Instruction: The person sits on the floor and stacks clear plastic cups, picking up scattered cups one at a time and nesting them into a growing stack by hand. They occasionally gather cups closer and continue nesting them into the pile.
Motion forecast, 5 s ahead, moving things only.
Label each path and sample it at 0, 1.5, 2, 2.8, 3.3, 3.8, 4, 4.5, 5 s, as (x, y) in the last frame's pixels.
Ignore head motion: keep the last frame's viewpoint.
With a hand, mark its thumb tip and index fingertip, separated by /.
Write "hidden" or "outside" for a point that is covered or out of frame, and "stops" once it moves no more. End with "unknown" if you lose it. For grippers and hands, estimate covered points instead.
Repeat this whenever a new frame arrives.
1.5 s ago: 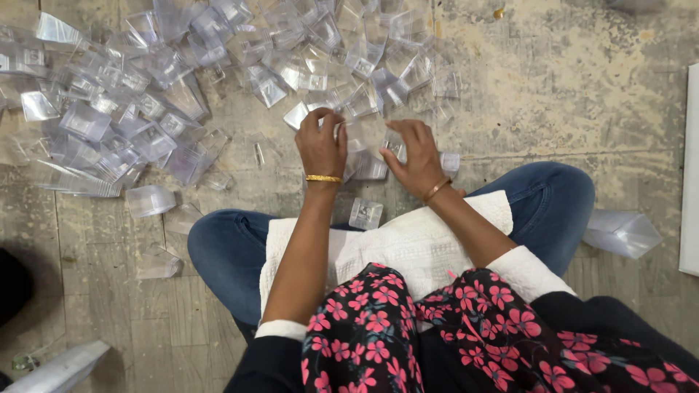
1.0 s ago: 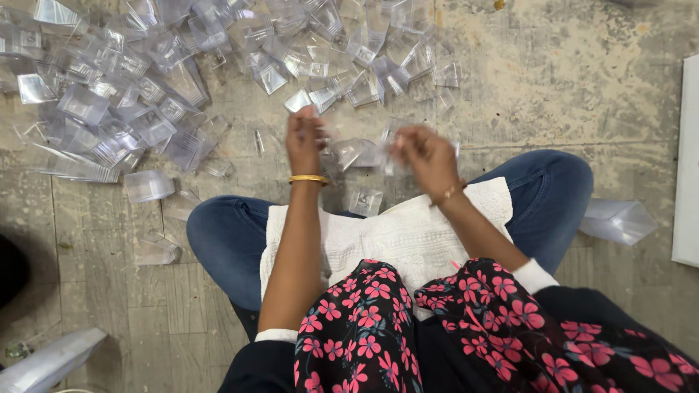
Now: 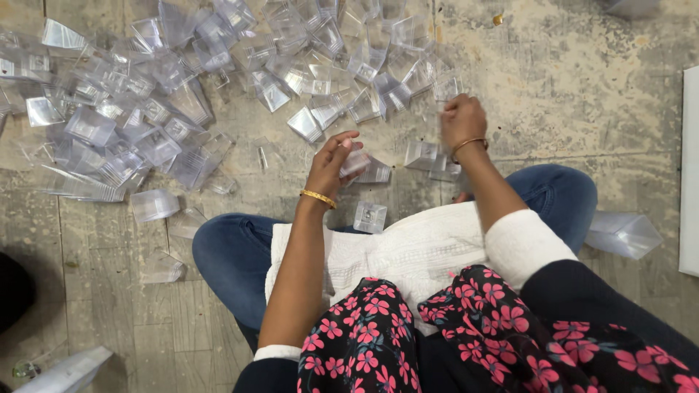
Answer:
clear square plastic cup: (449, 87) (449, 87) (449, 87) (449, 87) (449, 87) (449, 87) (449, 87) (451, 92) (356, 169)
left hand: (347, 141)/(356, 135) (343, 138)/(356, 138) (350, 144)/(365, 152) (347, 148)/(369, 164) (348, 149)/(370, 167) (346, 150)/(366, 163) (325, 142)/(342, 147) (328, 142)/(344, 143) (341, 141)/(357, 154)
right hand: (437, 113)/(444, 105) (383, 159)/(380, 154) (382, 174)/(381, 170) (383, 178)/(376, 175) (382, 174)/(374, 172) (379, 160)/(377, 152) (353, 193)/(352, 167) (461, 94)/(463, 86) (369, 177)/(362, 163)

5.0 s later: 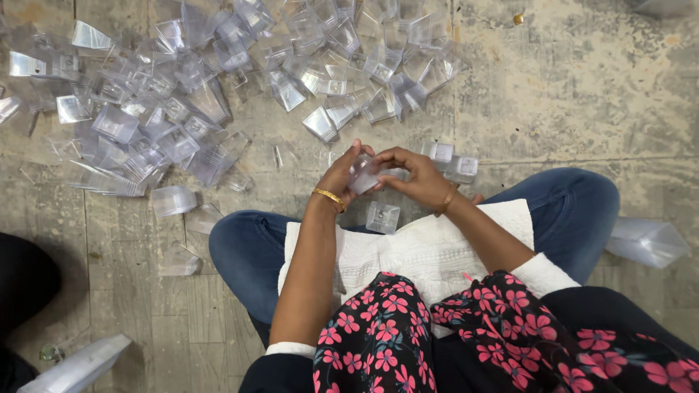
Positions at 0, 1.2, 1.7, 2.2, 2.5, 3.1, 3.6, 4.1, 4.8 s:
stack of nested clear cups: (364, 172) (440, 120) (440, 120) (440, 120) (440, 114) (444, 116) stops
short stack of clear cups: hidden (348, 147) (328, 163) (365, 166) hidden hidden hidden hidden hidden
short stack of clear cups: hidden hidden (408, 91) (408, 91) (408, 91) (402, 97) (403, 96) (381, 151) (466, 111)
left hand: (354, 140)/(370, 153) (317, 135)/(327, 127) (303, 140)/(327, 135) (346, 142)/(369, 151) (335, 139)/(340, 134) (345, 145)/(303, 118) (346, 142)/(299, 115) (396, 171)/(380, 126) (365, 144)/(347, 122)
right hand: (382, 177)/(375, 163) (361, 145)/(363, 134) (383, 136)/(377, 129) (371, 189)/(362, 142) (442, 134)/(450, 93) (419, 117)/(414, 104) (408, 105)/(400, 96) (393, 137)/(390, 131) (471, 97)/(471, 91)

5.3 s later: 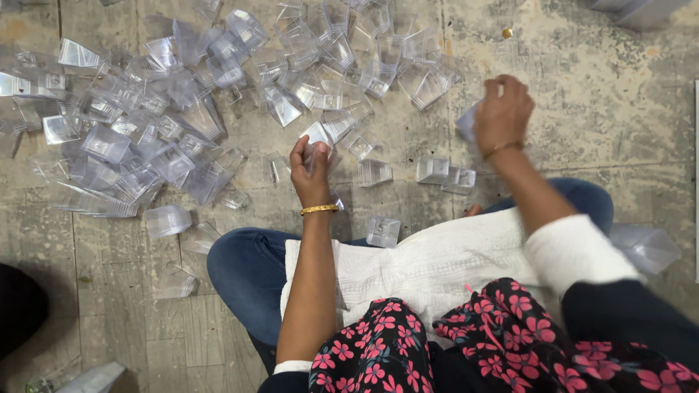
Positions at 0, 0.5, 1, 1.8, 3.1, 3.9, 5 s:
stack of nested clear cups: (471, 122) (481, 118) (476, 112) (370, 180) (358, 160) (351, 179) (631, 4)
left hand: (322, 146)/(309, 137) (354, 155)/(349, 144) (348, 149)/(362, 149) (359, 169)/(361, 144) (326, 142)/(332, 120) (315, 141)/(346, 126) (315, 161)/(334, 160)
right hand: (483, 109)/(485, 88) (406, 152)/(406, 153) (464, 136)/(497, 81) (455, 77)/(461, 71) (367, 204)/(380, 166) (352, 225)/(366, 154) (557, 54)/(553, 59)

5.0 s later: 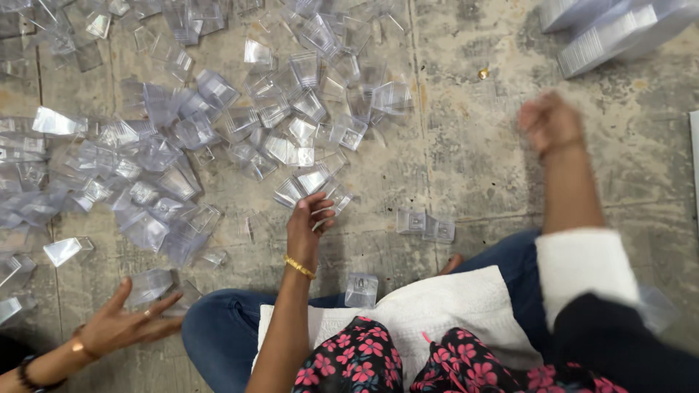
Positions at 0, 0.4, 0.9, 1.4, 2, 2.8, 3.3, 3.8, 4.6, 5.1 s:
tall stack of clear cups: (655, 308) (655, 308) (655, 308) (655, 308) (655, 308) (604, 266) hidden hidden hidden hidden
clear square plastic cup: (362, 290) (362, 290) (362, 290) (362, 290) (364, 271) hidden hidden hidden hidden hidden
clear square plastic cup: (412, 222) (412, 222) (412, 222) (369, 213) (357, 183) (357, 183) (357, 183) (357, 183) (357, 183) hidden
clear square plastic cup: (440, 229) (440, 229) (440, 229) (404, 216) (389, 176) (389, 176) (389, 176) (389, 176) (389, 176) hidden
left hand: (302, 200)/(323, 195) (268, 97)/(253, 90) (304, 169)/(285, 147) (322, 225)/(334, 194) (304, 195)/(293, 192) (292, 194)/(291, 181) (290, 191)/(290, 171) (269, 173)/(263, 159) (345, 215)/(342, 202) (282, 135)/(278, 133)
right hand: (546, 76)/(543, 80) (452, 149)/(463, 138) (454, 137)/(460, 133) (411, 217)/(426, 178) (373, 221)/(375, 217) (568, 265)/(600, 244) outside outside (421, 180)/(434, 148) (349, 39)/(358, 13)

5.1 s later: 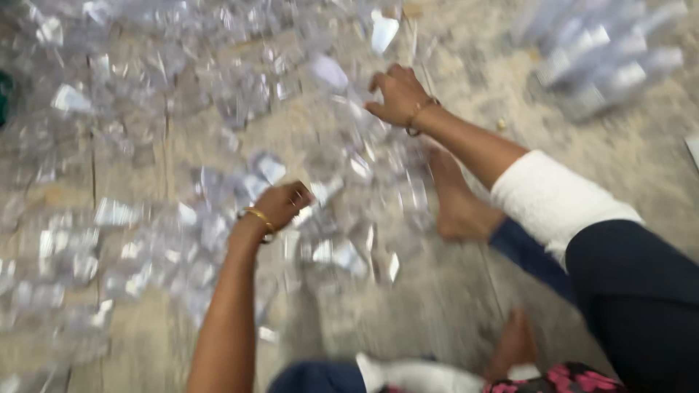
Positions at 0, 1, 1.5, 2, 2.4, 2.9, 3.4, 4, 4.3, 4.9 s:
heap of loose clear cups: (251, 55) hidden hidden hidden (326, 158) (344, 202) (342, 185) (354, 155) (374, 140) (376, 167)

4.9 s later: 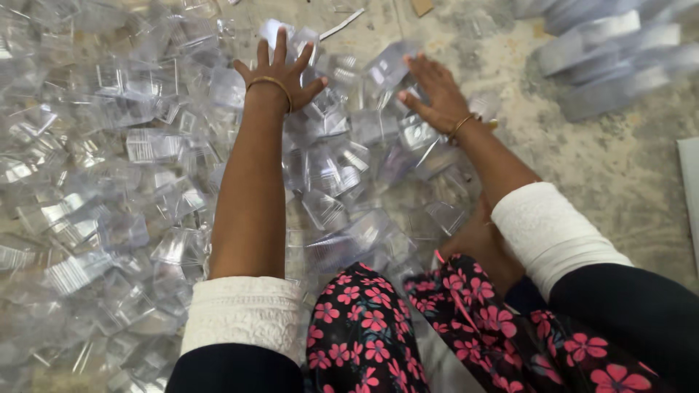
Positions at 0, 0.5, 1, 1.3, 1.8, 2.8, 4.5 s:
white towel: hidden (454, 280) (467, 324) outside outside stops
heap of loose clear cups: (344, 147) (327, 248) stops
left hand: (326, 81)/(311, 46) (382, 218)/(376, 208) (401, 356)/(397, 347) outside (378, 236)/(368, 220) (352, 194)/(338, 174) (310, 219)/(287, 193)
right hand: (399, 94)/(406, 52) (401, 101)/(396, 77) (474, 164)/(491, 152) (437, 215)/(455, 199) (368, 306)/(379, 277) (424, 236)/(417, 222) (412, 174)/(430, 133)

